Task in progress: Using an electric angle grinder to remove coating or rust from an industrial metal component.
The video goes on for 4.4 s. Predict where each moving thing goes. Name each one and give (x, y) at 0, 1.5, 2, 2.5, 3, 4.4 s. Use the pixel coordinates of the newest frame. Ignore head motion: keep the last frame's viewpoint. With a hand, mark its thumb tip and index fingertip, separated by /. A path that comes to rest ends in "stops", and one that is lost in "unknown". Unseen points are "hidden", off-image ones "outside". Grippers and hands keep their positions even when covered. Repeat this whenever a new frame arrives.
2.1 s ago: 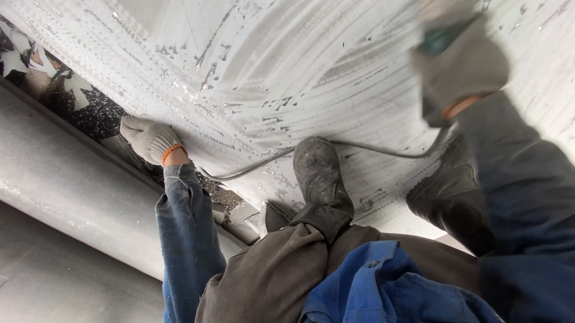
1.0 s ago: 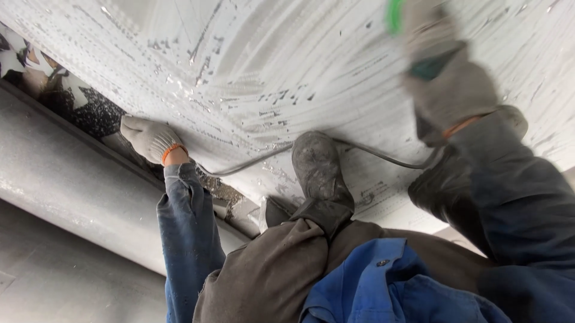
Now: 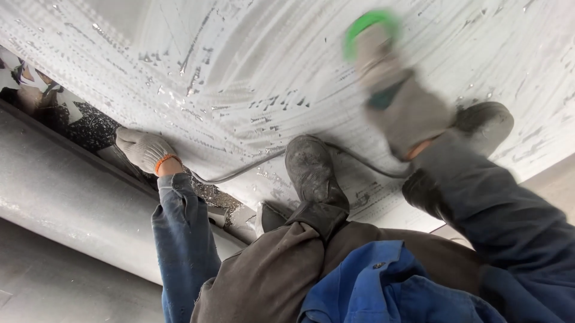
angle grinder with green disc: (381, 88) (357, 144) (400, 123) (469, 84) (466, 95) (433, 1)
left hand: (116, 131)/(124, 131) (118, 132)/(127, 131) (118, 133)/(127, 132) (120, 134)/(131, 130) (120, 133)/(124, 132) (287, 116)/(301, 116)
right hand: (371, 103)/(393, 84) (353, 156)/(380, 128) (386, 136)/(411, 122) (422, 116)/(463, 104) (431, 107)/(481, 98) (406, 33)/(444, 5)

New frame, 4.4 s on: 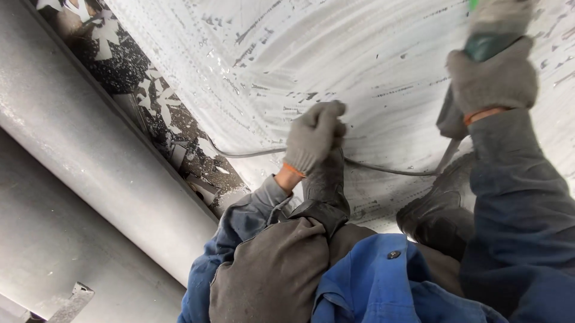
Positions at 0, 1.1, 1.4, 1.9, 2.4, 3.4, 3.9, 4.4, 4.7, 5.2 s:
angle grinder with green disc: (488, 45) (369, 70) (433, 49) (396, 53) (313, 85) (421, 47) (301, 85) (359, 46) (320, 60) (320, 54)
left hand: (329, 105)/(339, 110) (381, 85)/(381, 104) (412, 74)/(406, 85) (401, 59)/(396, 75) (314, 91)/(329, 95) (436, 75)/(417, 75) (334, 88)/(339, 92) (382, 75)/(373, 71) (353, 78)/(351, 81) (350, 77)/(348, 73)
right hand: (455, 66)/(496, 52) (375, 87)/(399, 68) (408, 72)/(437, 56) (384, 66)/(412, 46) (334, 130)/(339, 87) (389, 103)/(405, 93) (332, 128)/(347, 95) (354, 100)/(379, 83) (338, 112)/(354, 87) (336, 104)/(357, 81)

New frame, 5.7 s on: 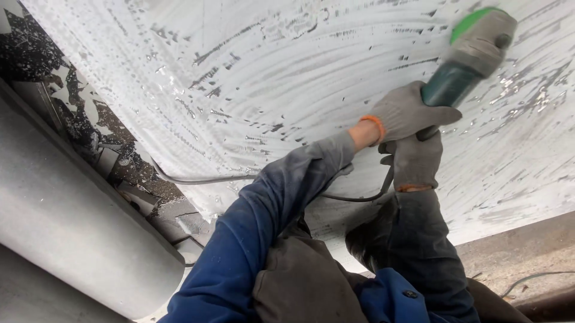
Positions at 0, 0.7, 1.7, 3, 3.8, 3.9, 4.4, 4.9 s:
angle grinder with green disc: (456, 77) (405, 65) (481, 68) (217, 74) (280, 27) (207, 56) outside (162, 40)
left hand: (449, 115)/(422, 98) (415, 107)/(388, 90) (471, 106)/(441, 90) (256, 95)/(259, 97) (306, 65)/(298, 58) (242, 77)/(247, 74) (390, 5)/(365, 7) (199, 52)/(215, 57)
right hand: (389, 118)/(403, 114) (363, 123)/(379, 113) (410, 105)/(411, 110) (257, 127)/(281, 106) (287, 99)/(314, 83) (249, 109)/(276, 87) (327, 42)/(348, 39) (226, 89)/(247, 66)

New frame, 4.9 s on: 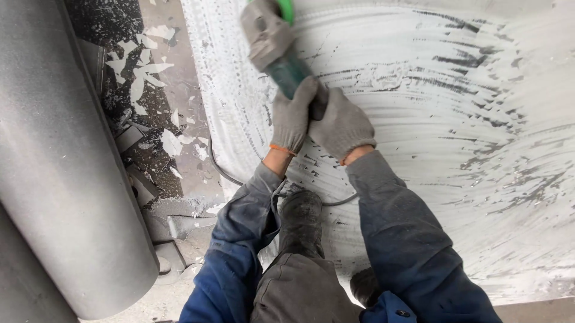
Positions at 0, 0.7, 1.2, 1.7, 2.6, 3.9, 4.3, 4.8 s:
angle grinder with green disc: (282, 63) (400, 53) (407, 51) (275, 73) (334, 55) (285, 124) (116, 272) (142, 292)
grey power cord: (229, 178) (229, 178) (229, 178) (229, 178) (229, 178) (229, 178) (235, 175) (190, 86)
left hand: (317, 81)/(314, 88) (405, 87)/(385, 88) (407, 84)/(384, 88) (314, 87)/(299, 90) (353, 78)/(337, 77) (303, 152)/(301, 136) (155, 284)/(160, 239) (160, 300)/(170, 259)
right hand: (314, 115)/(335, 103) (366, 119)/(379, 106) (375, 113)/(379, 102) (307, 126)/(321, 112) (330, 116)/(348, 106) (440, 38)/(476, 1) outside (345, 88)/(340, 89)

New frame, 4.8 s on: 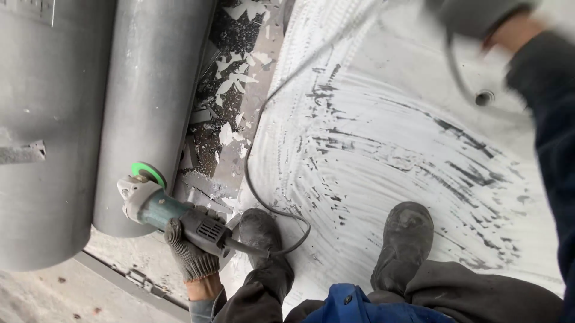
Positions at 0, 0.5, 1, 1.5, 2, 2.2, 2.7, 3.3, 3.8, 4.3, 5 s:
angle grinder with green disc: (165, 212) (311, 34) (470, 94) (556, 177) (528, 129) (483, 84) (540, 154) (530, 155) (547, 147) (506, 114) (398, 48)
grey power cord: (268, 100) (427, 35) (427, 35) (427, 35) (427, 35) (427, 35) (427, 35) (427, 35) (350, 38) (307, 40) (311, 45)
left hand: (173, 223)/(192, 203) (332, 70)/(324, 72) (476, 125)/(443, 114) (544, 201)/(524, 193) (502, 150)/(485, 153) (475, 116)/(467, 123) (533, 163)/(498, 170) (488, 134)/(479, 124) (336, 27)/(326, 10) outside outside
right hand: (372, 148)/(369, 149) (453, 113)/(439, 111) (491, 117)/(442, 111) (560, 181)/(531, 179) (519, 131)/(515, 129) (491, 88)/(483, 91) (526, 160)/(527, 151) (520, 150)/(518, 155) (517, 136)/(528, 151) (478, 120)/(483, 115) (382, 49)/(402, 57)

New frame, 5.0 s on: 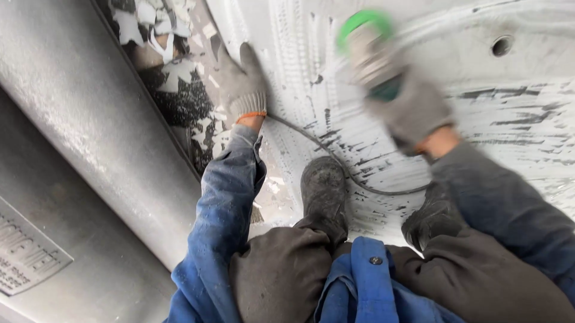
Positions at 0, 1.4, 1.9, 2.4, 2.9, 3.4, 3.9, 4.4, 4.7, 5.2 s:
angle grinder with green disc: (383, 83) (363, 91) outside (342, 87) (519, 30) (487, 45) (337, 92) (546, 27) (332, 86) (537, 19)
left hand: (243, 42)/(214, 44) (242, 47)/(229, 47) (248, 47)/(242, 48) (240, 48)/(230, 47) (240, 50)/(231, 47) (239, 50)/(235, 54) (237, 53)/(229, 52) (240, 53)/(237, 56) stops
right hand: (369, 100)/(389, 84) (359, 107)/(384, 89) (551, 56)/(550, 62) (345, 103)/(366, 83) (488, 45)/(520, 37) (464, 54)/(481, 46) (334, 110)/(358, 85) (521, 32)/(534, 21) (331, 100)/(353, 73) (508, 27)/(538, 10)

